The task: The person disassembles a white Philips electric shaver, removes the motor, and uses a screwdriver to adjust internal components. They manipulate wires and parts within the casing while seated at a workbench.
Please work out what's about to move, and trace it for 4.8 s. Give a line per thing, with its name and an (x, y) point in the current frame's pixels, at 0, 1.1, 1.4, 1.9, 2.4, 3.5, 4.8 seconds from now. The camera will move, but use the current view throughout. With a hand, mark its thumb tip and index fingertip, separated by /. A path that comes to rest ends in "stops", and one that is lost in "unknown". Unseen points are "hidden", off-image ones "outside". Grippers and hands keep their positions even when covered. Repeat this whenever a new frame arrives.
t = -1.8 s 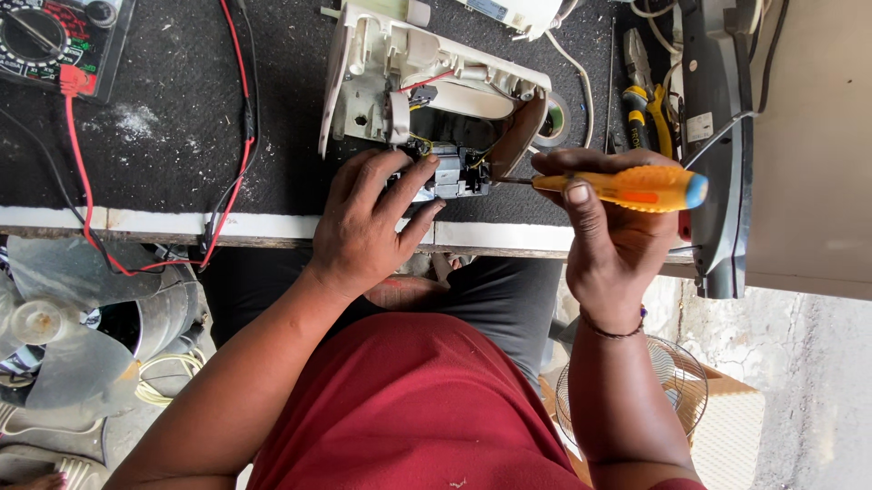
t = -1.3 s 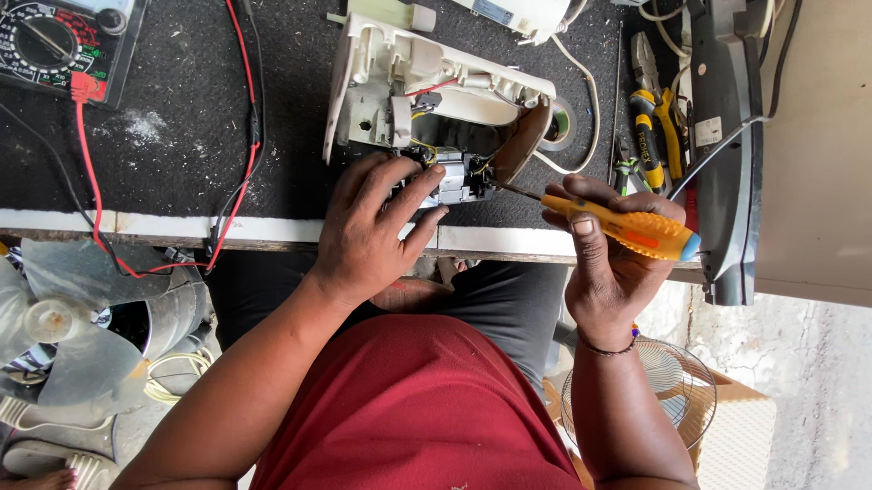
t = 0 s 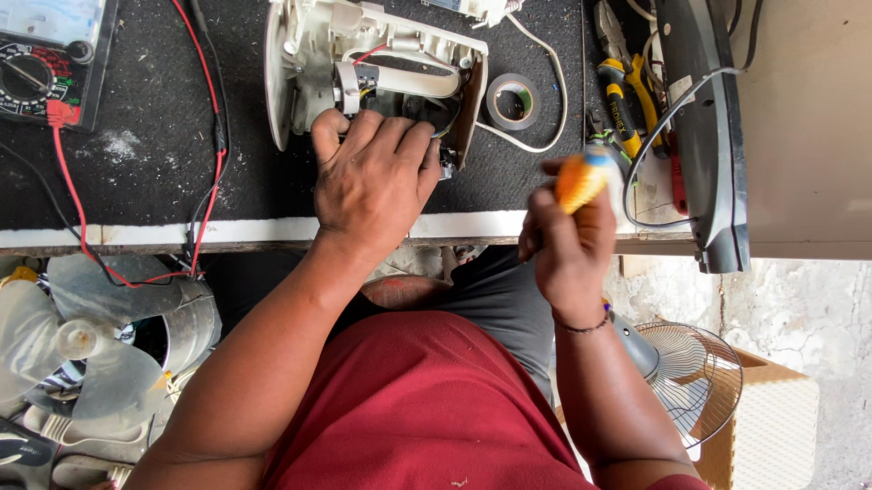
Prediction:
orange screwdriver with blue cap: (578, 185) (484, 199) (489, 202) (484, 217) (567, 183) (434, 183) (482, 217)
white plastic appliance casing: (375, 57) (376, 80) (371, 105) (378, 107) (377, 104) (361, 94) (363, 96)
small electric motor with wires: (425, 158) (415, 190) (414, 204) (415, 193) (410, 188) stops
left hand: (436, 135)/(423, 139) (401, 166)/(417, 161) (416, 221)/(409, 186) (416, 205)/(418, 160) (395, 187)/(402, 173) (393, 171)/(400, 166) (388, 179)/(400, 159)
right hand: (540, 196)/(546, 169) (425, 218)/(438, 180) (428, 226)/(442, 188) (431, 228)/(445, 208) (547, 178)/(578, 155) (400, 191)/(435, 166) (459, 214)/(492, 203)

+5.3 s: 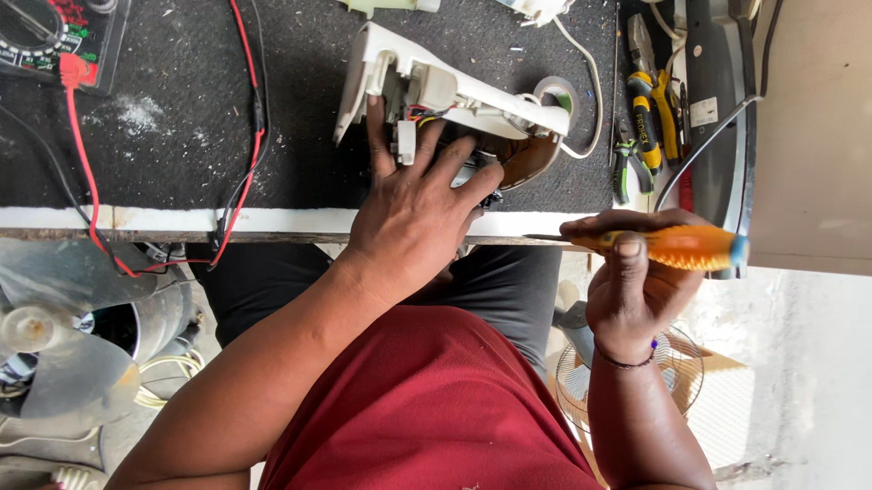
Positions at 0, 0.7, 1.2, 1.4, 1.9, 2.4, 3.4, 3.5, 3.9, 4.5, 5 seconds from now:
orange screwdriver with blue cap: (651, 245) (645, 246) (652, 251) (651, 252) (630, 255) (561, 251) (535, 258) (536, 258) (547, 249) (555, 255) (564, 249)
white plastic appliance casing: (450, 95) (447, 84) (448, 83) (448, 83) (447, 83) (452, 84) (454, 82) (453, 82) (451, 82) (450, 74) (448, 72)
small electric motor with wires: (470, 177) (482, 183) (483, 181) (484, 181) (477, 187) (478, 188) (483, 186) (484, 186) (487, 189) (483, 183) (479, 180)
left hand: (470, 199)/(496, 169) (481, 188)/(487, 164) (488, 180)/(488, 160) (489, 180)/(490, 162) (452, 207)/(483, 159) (462, 204)/(480, 167) (460, 196)/(477, 171) (460, 196)/(477, 171) (462, 177)/(490, 155) (469, 177)/(486, 146) (463, 191)/(468, 161)
right hand: (630, 235)/(649, 222) (626, 244)/(640, 233) (636, 248)/(647, 239) (636, 251)/(647, 239) (612, 261)/(634, 238) (524, 241)/(559, 229) (494, 242)/(505, 237) (498, 242)/(510, 237) (510, 239)/(530, 234) (517, 246)/(533, 242) (523, 239)/(539, 234)

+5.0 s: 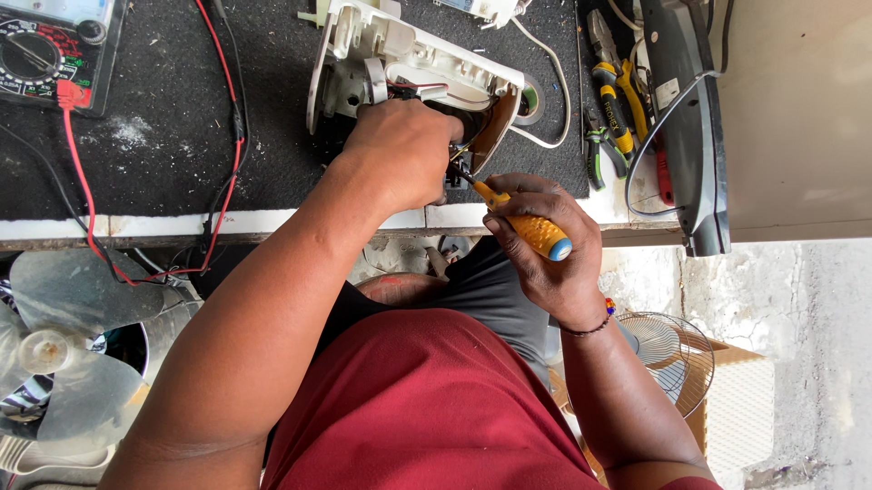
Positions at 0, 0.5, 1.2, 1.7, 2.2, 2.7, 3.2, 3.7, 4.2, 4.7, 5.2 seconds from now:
orange screwdriver with blue cap: (522, 220) (516, 223) (511, 213) (525, 211) (525, 223) (533, 220) (544, 197) (566, 184) (527, 209) (532, 205) (522, 209)
white plastic appliance casing: (414, 75) (415, 74) (415, 67) stops
left hand: (440, 186)/(442, 157) (438, 182)/(432, 161) (442, 190)/(432, 153) (434, 190)/(437, 140) stops
right hand: (484, 215)/(496, 208) (481, 221)/(489, 213) (475, 211)/(484, 204) (488, 209)/(498, 204) (490, 221)/(493, 220) (502, 221)/(504, 222) (517, 201)/(529, 192) (541, 185)/(555, 169) (491, 207)/(503, 192) (494, 201)/(503, 191) (489, 207)/(499, 198)

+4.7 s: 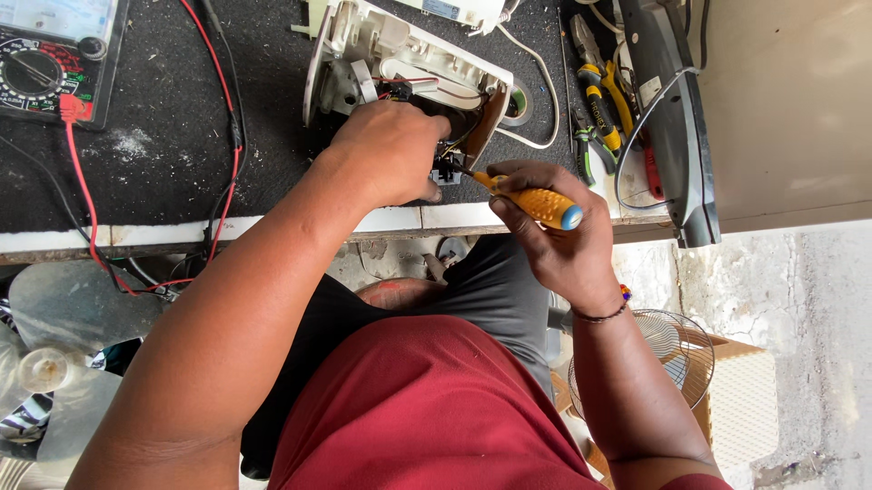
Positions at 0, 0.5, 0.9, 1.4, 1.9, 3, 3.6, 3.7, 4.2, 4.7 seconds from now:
orange screwdriver with blue cap: (525, 197) (516, 202) (495, 205) (479, 213) (484, 218) (514, 205) (510, 202) (511, 192) (507, 207) (506, 212)
right hand: (487, 196)/(496, 185) (483, 201)/(493, 192) (465, 200)/(469, 186) (449, 204)/(452, 190) (456, 207)/(460, 195) (484, 202)/(493, 190) (480, 199)/(491, 186) (480, 189)/(490, 176) (476, 200)/(483, 190) (476, 203)/(483, 193)

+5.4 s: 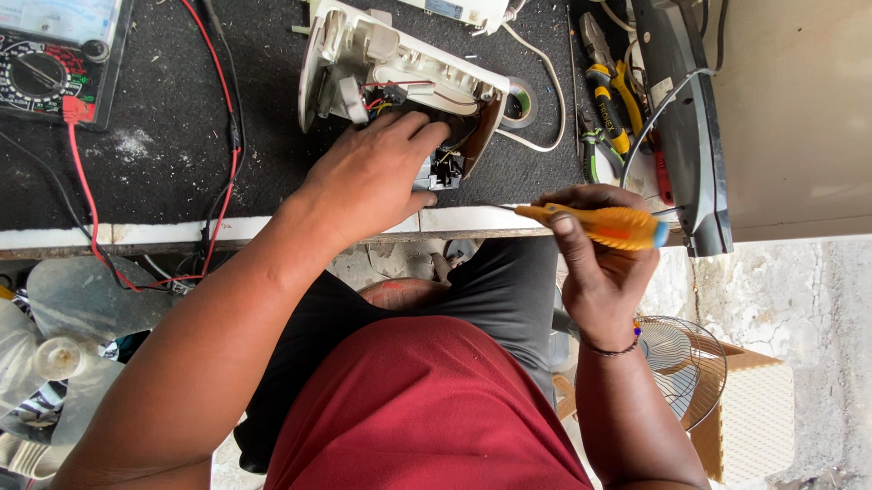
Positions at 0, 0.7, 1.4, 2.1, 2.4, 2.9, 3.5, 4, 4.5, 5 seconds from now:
orange screwdriver with blue cap: (589, 223) (488, 203) (510, 196) (482, 200) (493, 185) (503, 182) (556, 170) (577, 77) (519, 57) (553, 42)
small electric motor with wires: (433, 169) (417, 167) (427, 167) (416, 167) (408, 168) (418, 158) (433, 162) (444, 174) stops
left hand: (424, 201)/(440, 136) (391, 179)/(429, 134) (407, 194)/(425, 143) (392, 185)/(422, 130) (396, 198)/(430, 131) (402, 192)/(437, 124) (420, 199)/(426, 142) (430, 205)/(430, 147) (431, 200)/(430, 151) (427, 197)/(429, 154)
right hand: (560, 213)/(577, 198) (457, 212)/(461, 189) (490, 209)/(478, 175) (451, 214)/(466, 139) (461, 199)/(471, 127) (468, 189)/(475, 141) (534, 174)/(530, 142) (574, 48)/(604, 26) (500, 35)/(519, 14) (536, 9)/outside

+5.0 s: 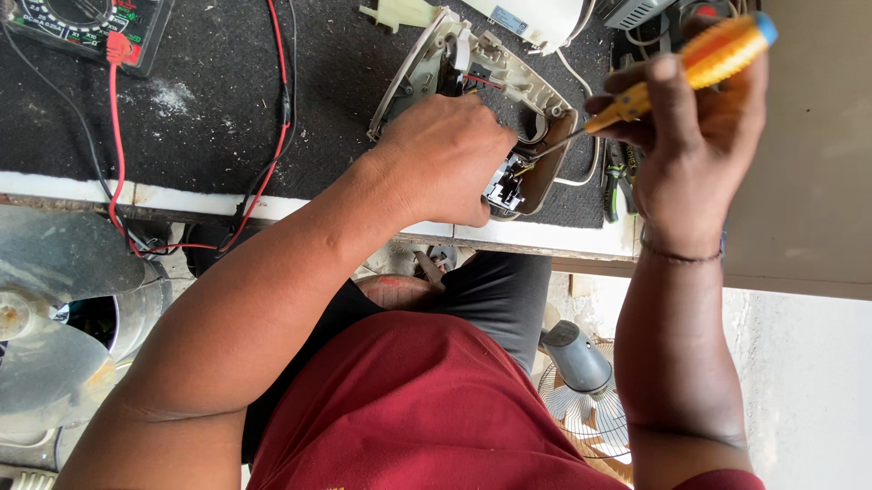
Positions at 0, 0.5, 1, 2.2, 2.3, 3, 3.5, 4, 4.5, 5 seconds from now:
orange screwdriver with blue cap: (661, 87) (650, 207) (611, 237) (581, 236) (576, 237) (577, 238) (593, 231) (604, 229) (612, 226) (605, 232)
left hand: (476, 205)/(484, 163) (477, 206)/(522, 143) (493, 214)/(522, 145) (496, 210)/(507, 152) (497, 209)/(506, 151) (495, 199)/(507, 151) (492, 207)/(514, 141) (485, 199)/(518, 143) (488, 198)/(516, 142) (482, 199)/(503, 147)
right hand: (660, 55)/(692, 30) (642, 197)/(680, 192) (585, 234)/(636, 230) (554, 234)/(591, 225) (548, 236)/(588, 227) (550, 238)/(588, 233) (567, 236)/(604, 228) (571, 234)/(607, 223) (578, 231)/(616, 219) (575, 240)/(609, 229)

